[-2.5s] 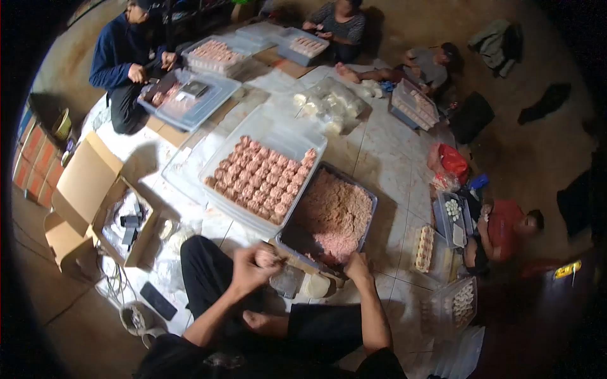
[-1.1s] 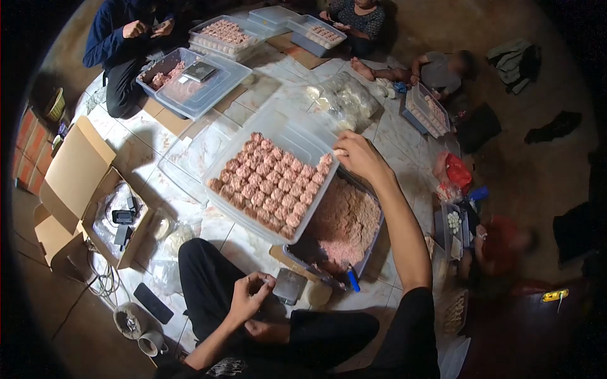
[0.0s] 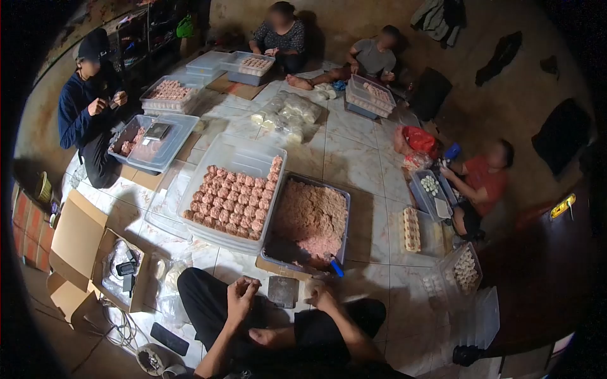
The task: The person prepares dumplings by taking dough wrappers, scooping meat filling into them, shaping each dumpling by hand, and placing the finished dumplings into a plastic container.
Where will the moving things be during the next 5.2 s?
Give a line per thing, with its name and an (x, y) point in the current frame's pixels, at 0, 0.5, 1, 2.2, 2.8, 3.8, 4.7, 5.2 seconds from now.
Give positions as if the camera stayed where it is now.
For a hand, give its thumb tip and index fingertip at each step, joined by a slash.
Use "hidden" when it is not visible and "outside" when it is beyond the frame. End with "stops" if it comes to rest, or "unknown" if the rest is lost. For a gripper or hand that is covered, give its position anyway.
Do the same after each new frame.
blue-handled metal fork: (335, 264) (335, 264) (335, 264) (335, 264) (333, 269) (315, 260) (307, 268) (317, 256)
dumpling wrapper with meat filling: hidden hidden (317, 288) (302, 294) (278, 288) (265, 270) (291, 260) (265, 274)
left hand: (256, 281)/(258, 286) (276, 291)/(281, 295) (282, 290)/(286, 289) (297, 286)/(306, 283) (272, 283)/(282, 280) (258, 262)/(267, 261) (270, 246)/(298, 248) (248, 264)/(263, 264)
right hand: (306, 300)/(313, 294) (308, 297)/(314, 295) (316, 290)/(317, 290) (313, 295)/(314, 293) (326, 258)/(329, 254) (324, 265)/(321, 264) (312, 272)/(309, 266) (323, 256)/(321, 253)

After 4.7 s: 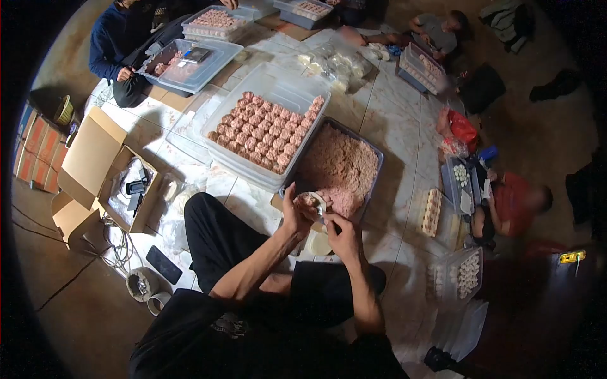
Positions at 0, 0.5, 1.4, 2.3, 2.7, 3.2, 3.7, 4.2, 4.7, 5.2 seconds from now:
blue-handled metal fork: (325, 217) (338, 207) (309, 220) (316, 234) (343, 228) (335, 217) (341, 236) (339, 221) (307, 229) (319, 219)
dumpling wrapper with meat filling: (310, 204) (278, 214) (295, 206) (291, 228) (280, 216) (292, 230) (292, 231) (283, 234) (288, 218) (300, 230)
left hand: (292, 184)/(320, 193) (264, 199)/(279, 203) (273, 192)/(303, 196) (267, 202)/(295, 216) (270, 199)/(289, 205) (283, 214)/(299, 220) (285, 220)/(302, 225) (273, 218)/(291, 225) (263, 204)/(293, 204) (286, 208)/(306, 215)
right hand: (330, 222)/(328, 215) (344, 209)/(342, 205) (313, 225)/(310, 218) (324, 240)/(321, 234) (347, 237)/(347, 237) (346, 222)/(342, 218) (341, 249)/(342, 242) (345, 223)/(341, 218) (314, 239)/(312, 231) (312, 227)/(317, 232)

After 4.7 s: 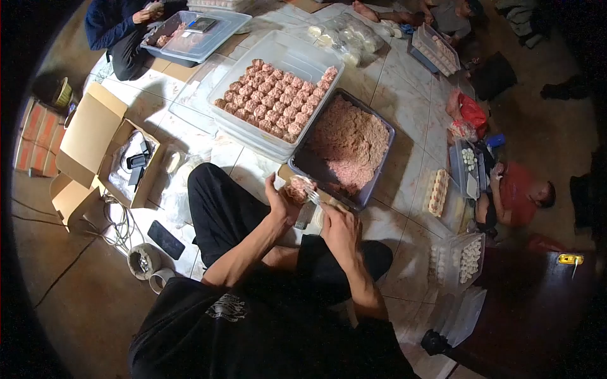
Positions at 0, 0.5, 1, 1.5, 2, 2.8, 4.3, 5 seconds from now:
blue-handled metal fork: (319, 201) (330, 192) (333, 167) (324, 161) (320, 160) (315, 158) (342, 215) (349, 218)
dumpling wrapper with meat filling: (298, 189) (311, 202) (299, 178) (268, 183) (277, 201) (269, 191) (303, 197) (289, 197)
left hand: (272, 174)/(303, 175) (297, 178)/(316, 187) (310, 187)/(309, 178) (279, 186)/(273, 177) (292, 204)/(285, 199) (282, 194)/(276, 190) (328, 221)/(311, 190) (323, 212)/(301, 195)
right hand: (326, 212)/(324, 204) (323, 199)/(327, 204) (338, 172)/(339, 168) (333, 166)/(334, 166) (323, 160)/(327, 160) (320, 162)/(323, 164) (351, 228)/(350, 222) (352, 228)/(352, 220)

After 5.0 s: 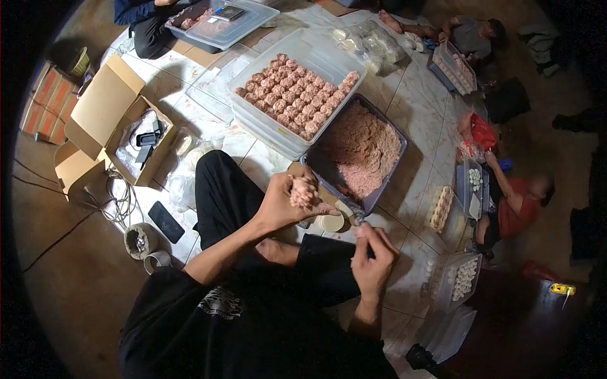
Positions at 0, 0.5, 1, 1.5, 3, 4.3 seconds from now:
blue-handled metal fork: (358, 221) (342, 215) (344, 223) hidden (386, 209) (350, 195)
dumpling wrapper with meat filling: (303, 192) (315, 203) (316, 203) (306, 189) (306, 198) hidden
left hand: (335, 212)/(315, 192) (325, 224)/(326, 211) (317, 210)/(319, 194) (325, 201)/(314, 197) (324, 218)/(313, 208) (321, 183)/(329, 200)
right hand: (360, 231)/(362, 223) (348, 220)/(353, 219) (349, 228)/(354, 231) (365, 191)/(367, 195) (389, 218)/(387, 216) (351, 200)/(353, 200)

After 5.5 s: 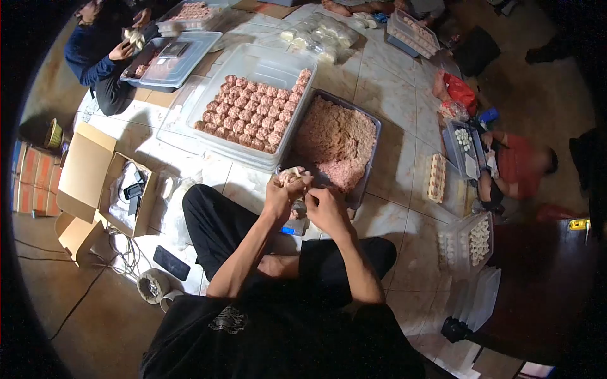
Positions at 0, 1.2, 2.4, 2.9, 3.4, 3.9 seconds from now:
blue-handled metal fork: (309, 189) (346, 174) (293, 209) (313, 193) (368, 179) (322, 223)
dumpling wrapper with meat filling: (293, 178) (266, 190) (292, 191) (285, 194) (297, 185) (303, 197)
left hand: (299, 177)/(300, 170) (253, 176)/(274, 179) (261, 170)/(299, 180) (272, 171)/(298, 177) (313, 195)/(305, 181) (329, 208)/(316, 193)
right hand: (307, 195)/(311, 198) (353, 183)/(353, 184) (308, 210)/(312, 214) (314, 186)/(321, 188) (356, 183)/(355, 182) (330, 211)/(330, 211)

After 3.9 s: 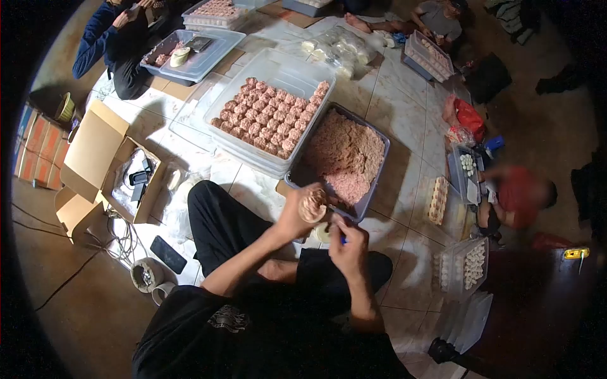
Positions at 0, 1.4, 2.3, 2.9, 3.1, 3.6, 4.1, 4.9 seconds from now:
blue-handled metal fork: (338, 227) (327, 220) (345, 213) (342, 197) (352, 185) (357, 198) stops
dumpling wrapper with meat filling: (313, 204) (312, 203) (310, 203) (302, 189) (253, 176) (282, 213) (308, 88) (303, 96)
left hand: (337, 217)/(326, 202) (330, 217)/(329, 203) (331, 215)/(327, 199) (318, 199)/(309, 192) (280, 171)/(270, 178) (294, 213)/(282, 219) (297, 225)/(297, 209) (259, 189)/(261, 194)
right hand: (337, 221)/(337, 220) (335, 228)/(340, 231) (356, 217)/(354, 221) (349, 199)/(351, 197) (352, 191)/(355, 188) (286, 223)/(290, 212) (296, 88)/(304, 83) (285, 227)/(285, 218)

